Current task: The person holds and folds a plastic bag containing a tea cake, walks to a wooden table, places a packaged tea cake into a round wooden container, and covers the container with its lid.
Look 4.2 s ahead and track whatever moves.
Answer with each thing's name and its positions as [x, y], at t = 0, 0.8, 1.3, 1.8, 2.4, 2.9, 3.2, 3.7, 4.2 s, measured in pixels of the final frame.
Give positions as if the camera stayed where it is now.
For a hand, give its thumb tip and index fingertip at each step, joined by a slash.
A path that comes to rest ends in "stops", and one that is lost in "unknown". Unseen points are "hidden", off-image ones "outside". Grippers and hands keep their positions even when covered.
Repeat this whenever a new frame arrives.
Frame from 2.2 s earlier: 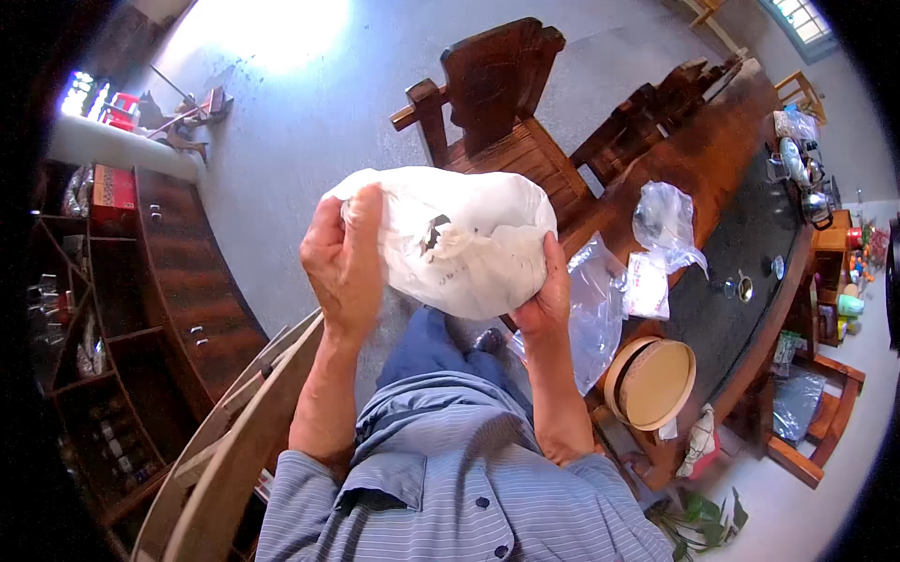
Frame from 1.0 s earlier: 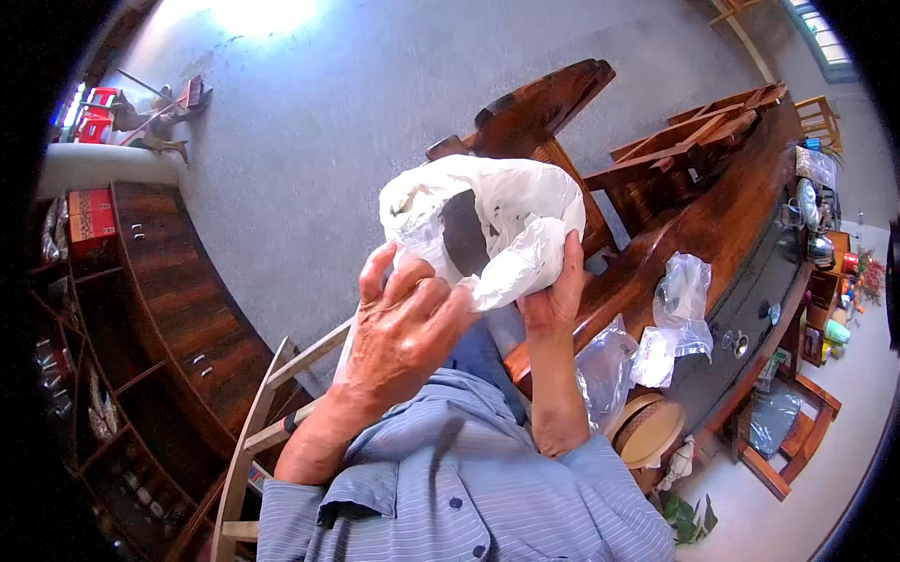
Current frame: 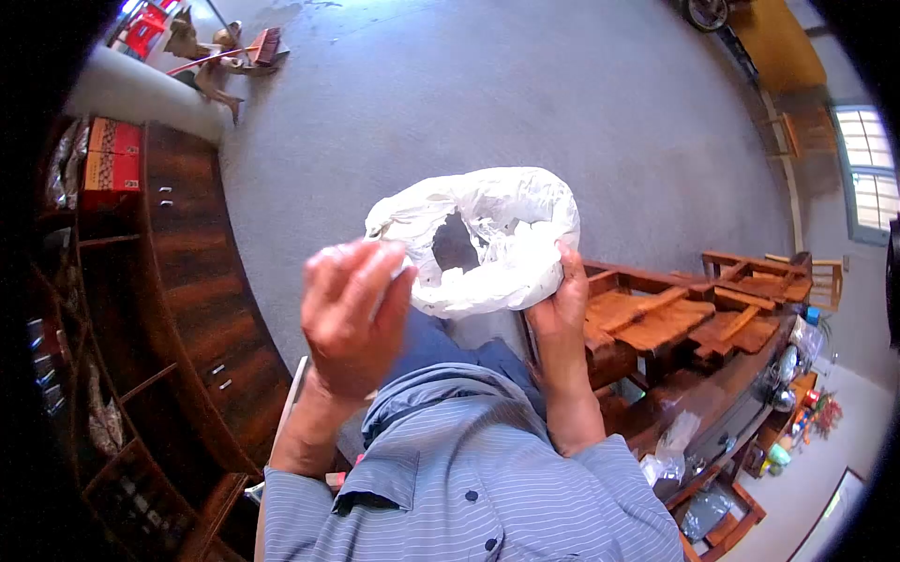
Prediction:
tea cake in white wrapper: [475, 239] [333, 44] outside outside outside outside outside hidden hidden
left hand: [405, 270]/[397, 244] [283, 30]/[301, 31] outside outside outside outside unknown
right hand: [563, 247]/[540, 223] [391, 42]/[388, 41] outside outside outside outside outside unknown

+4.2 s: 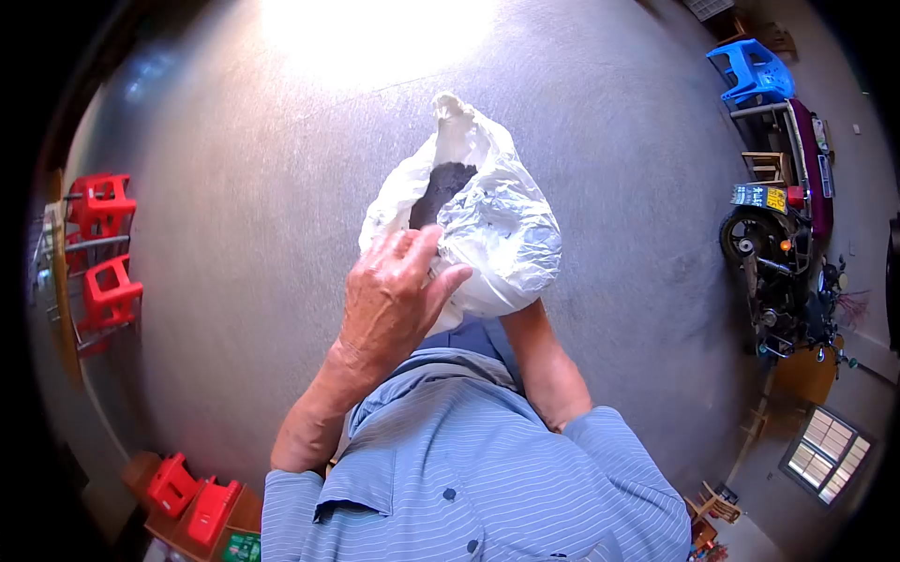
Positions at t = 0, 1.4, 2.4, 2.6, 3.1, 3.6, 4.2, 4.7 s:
tea cake in white wrapper: [464, 222] outside outside outside outside outside outside outside
left hand: [468, 277]/[435, 231] outside outside outside unknown
right hand: [473, 245]/[491, 203] outside outside outside outside outside outside outside

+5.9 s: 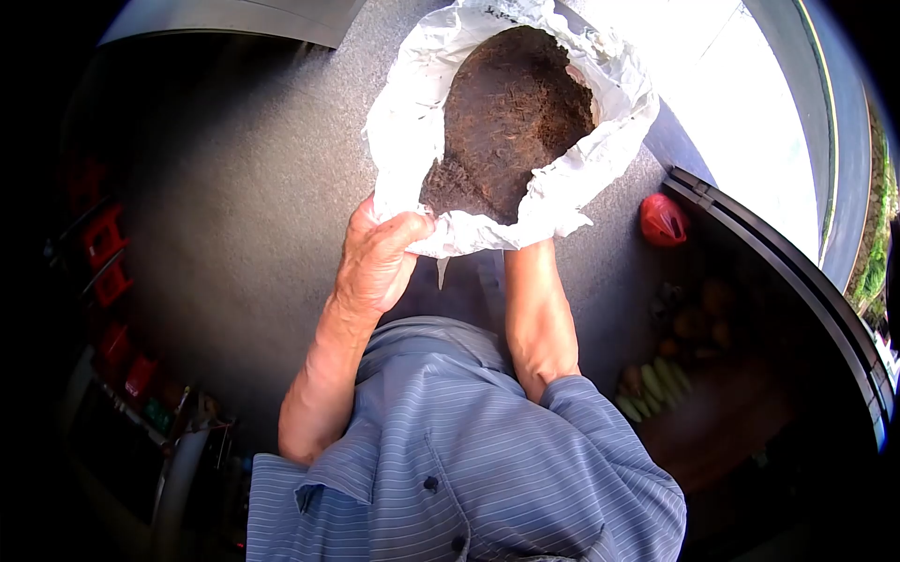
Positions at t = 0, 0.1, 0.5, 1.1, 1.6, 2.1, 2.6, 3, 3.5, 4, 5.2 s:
tea cake in white wrapper: [509, 126] [519, 122] [524, 102] [509, 111] [507, 93] [510, 83] [502, 83] [488, 85] [496, 77] [497, 73] [481, 72]
left hand: [421, 227]/[428, 180] [434, 213]/[439, 164] [443, 193]/[448, 140] [437, 195]/[430, 154] [382, 140]/[412, 146] [381, 137]/[389, 131] [342, 144]/[364, 134] [379, 173]/[370, 151] [403, 179]/[384, 155] [395, 180]/[402, 169] [546, 254]/[541, 197]
right hand: [550, 172]/[532, 147] [555, 166]/[537, 142] [562, 150]/[547, 125] [561, 156]/[549, 132] [573, 132]/[566, 109] [563, 109]/[552, 84] [546, 96]/[552, 74] [528, 91]/[541, 66] [534, 79]/[551, 51] [542, 73]/[566, 41] [510, 73]/[519, 22]

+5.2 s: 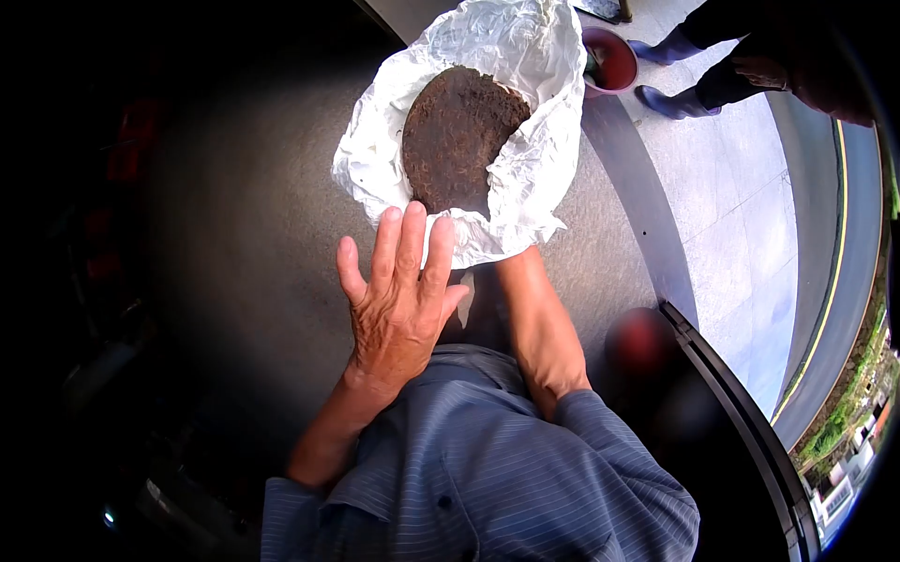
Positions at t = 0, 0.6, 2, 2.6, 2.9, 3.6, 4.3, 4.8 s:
tea cake in white wrapper: [461, 138] [472, 162] [405, 141] hidden hidden hidden hidden hidden
left hand: [450, 281]/[439, 221] [404, 340]/[415, 324] [441, 377]/[384, 306] unknown
right hand: [481, 144]/[505, 109] [495, 157]/[521, 113] [482, 142]/[515, 76] [550, 131]/outside unknown

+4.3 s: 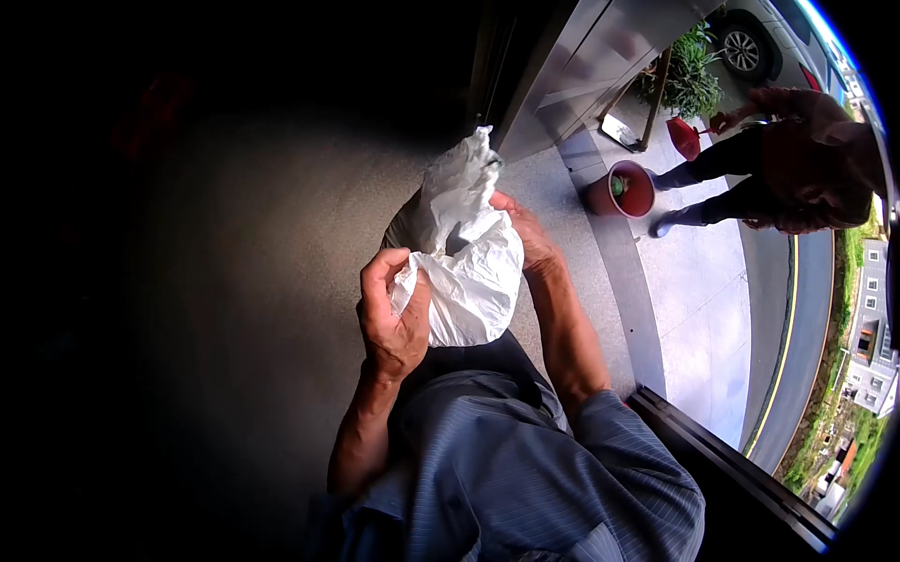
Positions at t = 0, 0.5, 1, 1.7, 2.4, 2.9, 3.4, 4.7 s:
tea cake in white wrapper: [453, 253] [414, 264] [345, 185] [298, 190] [303, 147] [290, 155] [264, 149] [205, 146]
left hand: [422, 280]/[401, 253] [413, 267]/[363, 209] [343, 217]/[334, 173] [314, 219]/[282, 189] [298, 157]/[282, 108] [297, 145]/[288, 85] [273, 143]/[288, 71] [151, 147]/[204, 152]
right hand: [482, 211]/[452, 185] [440, 231]/[415, 223] [392, 159]/[366, 138] [313, 159]/[328, 98] [318, 82]/[325, 101] [318, 139]/[286, 131] [278, 42]/[248, 89] [214, 111]/[229, 105]

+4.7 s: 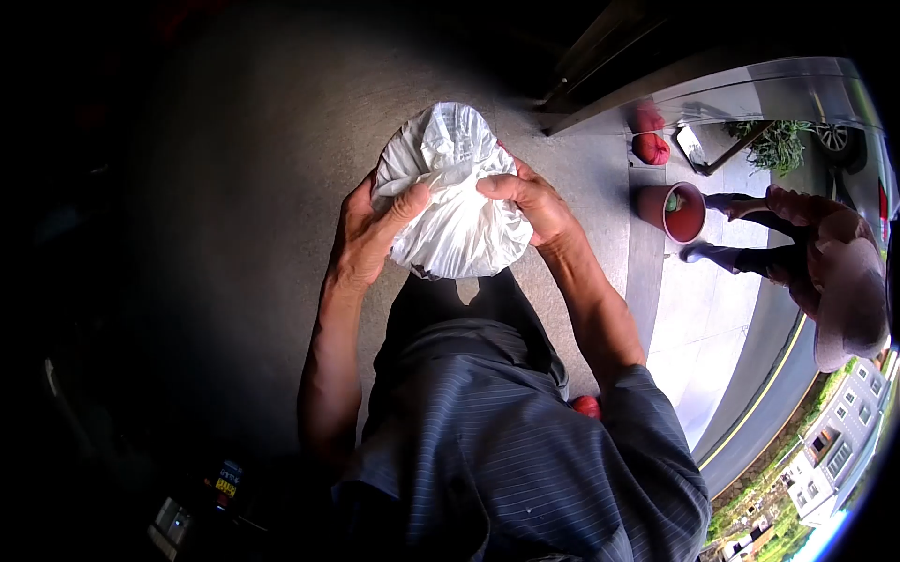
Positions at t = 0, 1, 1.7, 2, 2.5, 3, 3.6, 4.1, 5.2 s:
tea cake in white wrapper: [453, 192] [460, 214] [354, 256] [226, 311] [137, 332] [98, 315] [75, 301] [69, 299] [64, 290]
left hand: [424, 190]/[419, 167] [459, 198]/[381, 179] [335, 243]/[281, 254] [186, 318]/[185, 328] [136, 357]/[145, 355] [100, 336]/[104, 328] [71, 307]/[75, 311] [63, 302]/[67, 304] [71, 300]/[72, 301]
right hand: [480, 187]/[456, 147] [488, 185]/[443, 155] [338, 221]/[345, 227] [218, 266]/[232, 281] [124, 321]/[141, 317] [93, 314]/[96, 304] [75, 289]/[81, 296] [71, 290]/[76, 290] [61, 284]/[64, 288]

